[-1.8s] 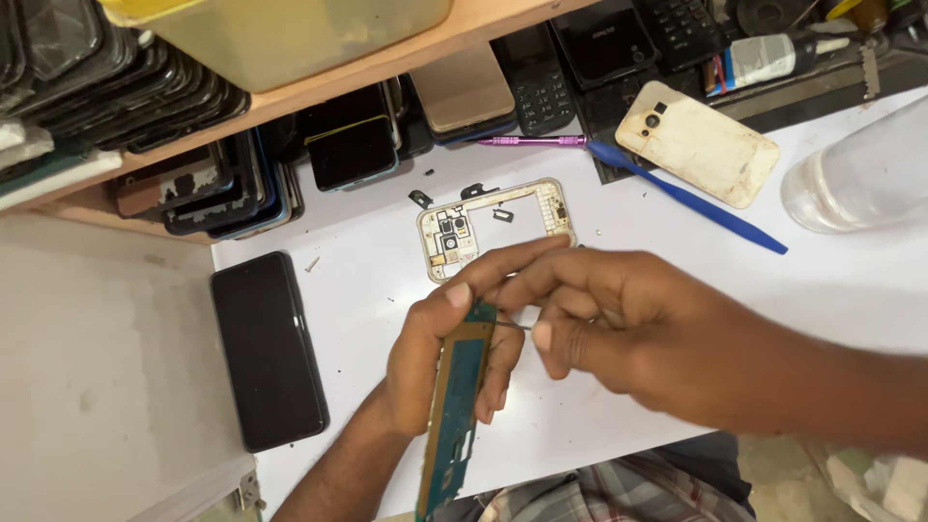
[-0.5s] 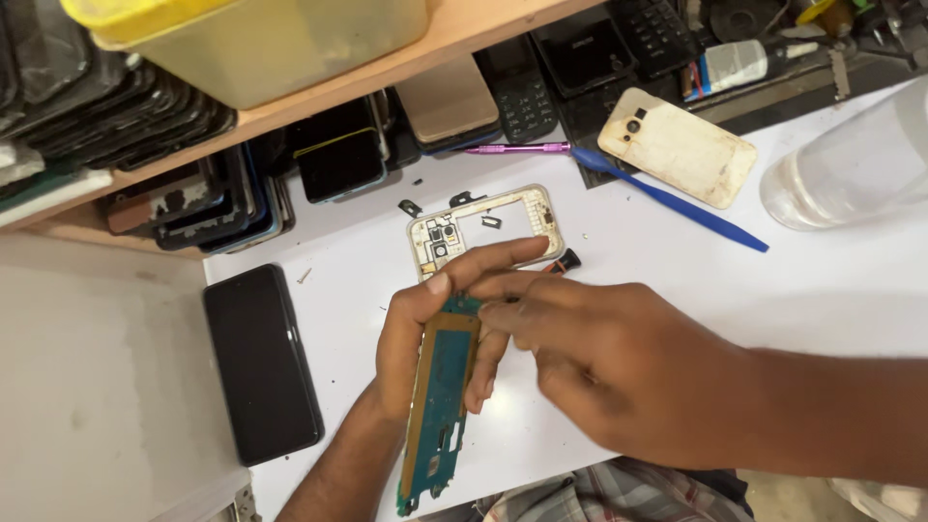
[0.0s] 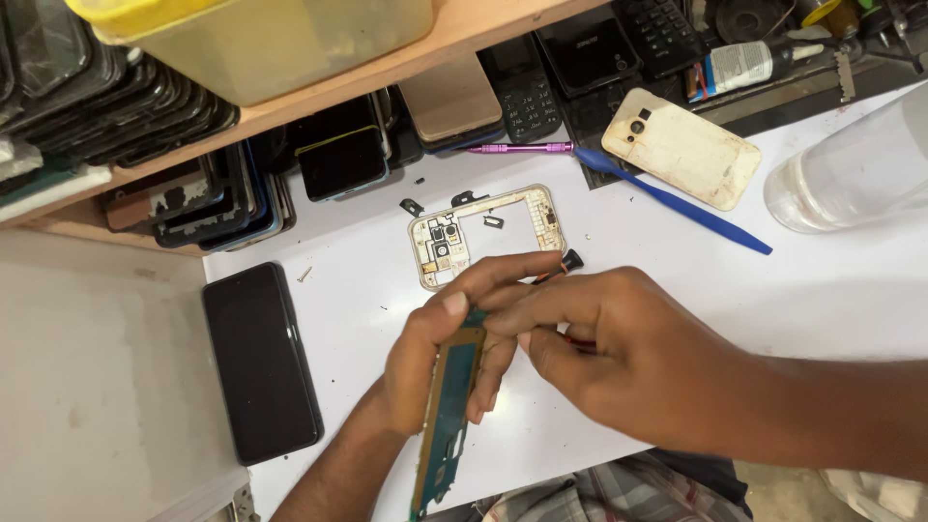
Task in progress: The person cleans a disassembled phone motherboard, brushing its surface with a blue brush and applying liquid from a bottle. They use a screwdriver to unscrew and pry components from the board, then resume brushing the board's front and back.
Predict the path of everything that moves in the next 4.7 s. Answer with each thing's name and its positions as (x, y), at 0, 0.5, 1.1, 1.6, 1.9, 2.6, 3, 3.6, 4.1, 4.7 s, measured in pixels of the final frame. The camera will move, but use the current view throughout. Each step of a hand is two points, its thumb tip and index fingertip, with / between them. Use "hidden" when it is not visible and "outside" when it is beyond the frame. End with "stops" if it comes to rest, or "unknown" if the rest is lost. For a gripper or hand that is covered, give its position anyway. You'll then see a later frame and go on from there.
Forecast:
green phone motherboard: (451, 406) (453, 408) (439, 412) (436, 415) (438, 411) (425, 398) (424, 404) (424, 408) (438, 411) (458, 413)
red-handled screwdriver: (577, 342) (555, 332) (525, 319) (584, 335) (510, 321) (562, 319) (593, 314) (577, 322) (586, 335) (572, 332)
left hand: (456, 286)/(548, 260) (461, 278)/(550, 256) (436, 272)/(539, 237) (428, 273)/(531, 231) (439, 269)/(534, 230) (413, 256)/(524, 212) (415, 256)/(530, 217) (419, 261)/(530, 216) (435, 264)/(534, 218) (473, 277)/(542, 231)
right hand: (537, 347)/(496, 343) (549, 358)/(507, 335) (546, 343)/(523, 303) (557, 360)/(540, 349) (571, 360)/(550, 345) (555, 337)/(520, 313) (628, 303)/(595, 276) (588, 339)/(578, 315) (578, 357)/(580, 336) (572, 363)/(593, 376)

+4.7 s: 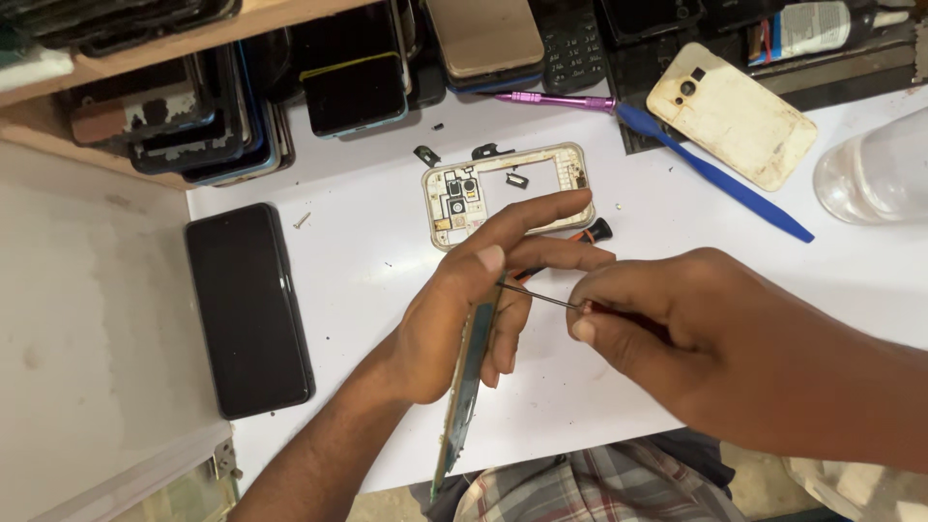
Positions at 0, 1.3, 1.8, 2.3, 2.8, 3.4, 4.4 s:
green phone motherboard: (467, 384) (438, 379) (437, 380) (438, 379) (432, 388) (445, 391) (466, 396)
red-handled screwdriver: (587, 307) (594, 263) (591, 281) (587, 281) (580, 283) (588, 293) (603, 322)
left hand: (502, 238)/(571, 196) (435, 215)/(543, 168) (432, 215)/(543, 170) (433, 216)/(544, 172) (429, 220)/(544, 171) (463, 222)/(558, 187) (498, 263)/(570, 209)
right hand: (586, 340)/(604, 355) (628, 266)/(650, 246) (590, 302)/(633, 256) (613, 300)/(626, 262) (605, 303)/(616, 275) (615, 308)/(612, 303) (583, 351)/(595, 335)

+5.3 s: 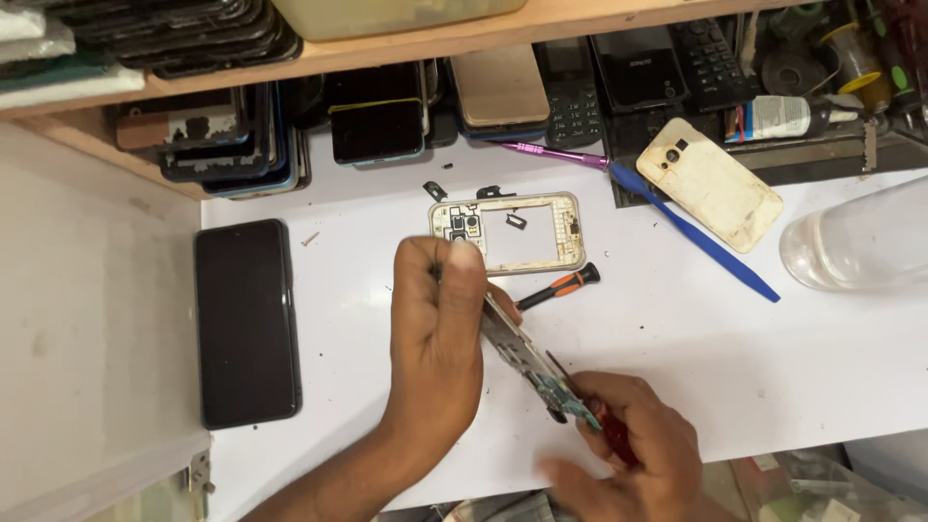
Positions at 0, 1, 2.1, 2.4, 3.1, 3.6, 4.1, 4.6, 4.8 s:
green phone motherboard: (519, 351) (445, 384) (454, 405) (463, 413) (466, 427) (484, 408) (500, 407) (451, 440) (438, 438)
red-handled screwdriver: (606, 423) (537, 440) (598, 240) stops
orange and black screwdriver: (545, 293) (545, 293) (545, 293) (545, 293) (545, 293) (545, 293) (545, 293) (545, 293) (539, 263)
purple metal screwdriver: (557, 155) (557, 155) (557, 155) (554, 154) (601, 198) (634, 207) (644, 207) (622, 220) (619, 226)
left hand: (464, 260)/(477, 280) (422, 344)/(389, 280) (406, 332)/(494, 288) (419, 343)/(508, 300) (418, 354)/(515, 316) (488, 425)/(512, 317) (562, 425)/(475, 323) (436, 402)/(460, 308) (418, 391)/(450, 316)
right hand: (549, 459)/(577, 387) (509, 460)/(514, 408) (655, 217)/(670, 197) (600, 175)/(597, 158) (654, 212)/(654, 205) (671, 210)/(686, 228) (671, 217)/(689, 224) (634, 243)/(644, 228) (568, 281)/(577, 250)

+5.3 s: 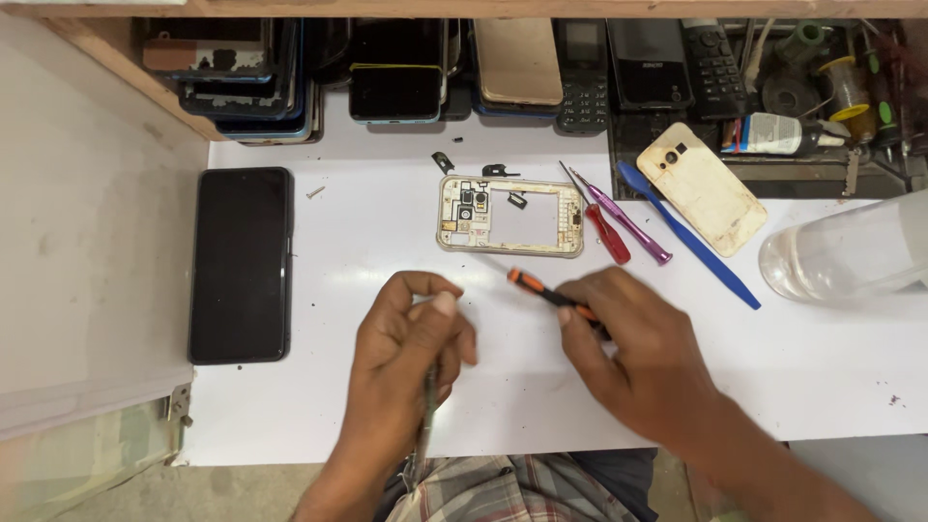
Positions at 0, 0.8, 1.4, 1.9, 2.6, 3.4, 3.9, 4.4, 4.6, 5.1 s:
green phone motherboard: (428, 399) (501, 368) (507, 337) (505, 332) (504, 331) (507, 329) (505, 332) stops
orange and black screwdriver: (551, 296) (647, 295) (624, 289) (605, 286) (599, 292) (570, 301) (539, 308) (541, 302) (542, 300) (544, 295)
left hand: (440, 297)/(451, 308) (501, 306)/(510, 242) (524, 379)/(504, 273) (523, 367)/(495, 269) (522, 365)/(494, 267) (517, 365)/(498, 261) stops
right hand: (566, 316)/(565, 297) (656, 317)/(667, 295) (621, 292)/(638, 267) (599, 293)/(616, 265) (586, 300)/(603, 273) (566, 326)/(610, 291) (578, 306)/(529, 281) (572, 309)/(596, 263) (563, 313)/(555, 280) (554, 328)/(553, 265)

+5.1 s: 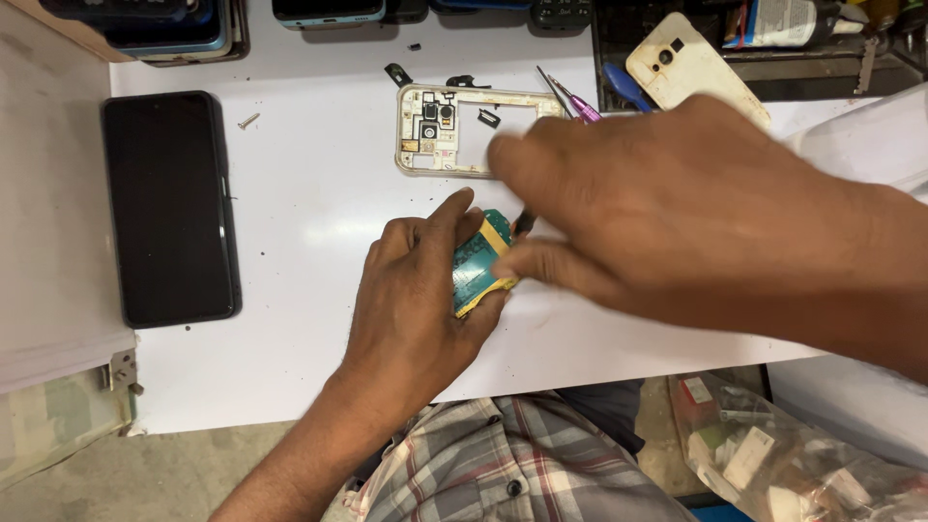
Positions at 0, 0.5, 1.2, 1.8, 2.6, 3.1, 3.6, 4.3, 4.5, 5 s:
green phone motherboard: (477, 270) (479, 270) (478, 272) (473, 270) (458, 294) (480, 274) (490, 248) (564, 200) (533, 266) (438, 288)
orange and black screwdriver: (522, 223) hidden hidden hidden (570, 203) (565, 213) stops
left hand: (495, 302)/(463, 191) (495, 304)/(463, 193) (494, 303)/(463, 192) (492, 301)/(462, 192) (471, 300)/(455, 276) (492, 337)/(488, 295) (357, 257)/(223, 176) (572, 320)/(527, 203) (555, 338)/(518, 229) (476, 312)/(437, 223)
right hand: (535, 261)/(531, 189) (578, 241)/(522, 195) (591, 256)/(511, 215) (598, 256)/(515, 233) (599, 222)/(613, 206) (528, 289)/(510, 242) (566, 244)/(547, 207) (594, 178)/(589, 109) (578, 245)/(563, 156) (578, 233)/(582, 197)

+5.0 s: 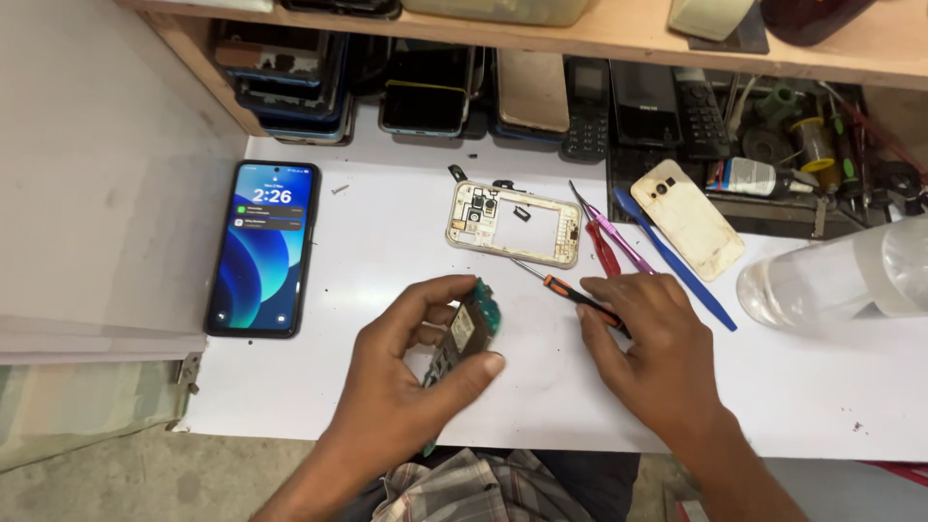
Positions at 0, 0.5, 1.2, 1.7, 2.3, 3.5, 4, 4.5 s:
green phone motherboard: (464, 341) (430, 374) (439, 387) (457, 354) stops
orange and black screwdriver: (576, 296) (588, 322) (570, 370) (560, 373) (573, 386) (567, 387) (563, 385) (560, 381)
left hand: (494, 365)/(470, 288) (396, 305)/(465, 317) (423, 339)/(467, 323) (453, 362)/(470, 326) (462, 380)/(475, 337) (461, 383)/(473, 344) stops
right hand: (585, 314)/(590, 285) (600, 339)/(592, 328) (574, 384)/(568, 362) (571, 382)/(555, 385) (571, 403)/(568, 383) (553, 394)/(571, 350) (561, 403)/(571, 382) (575, 398)/(570, 380)

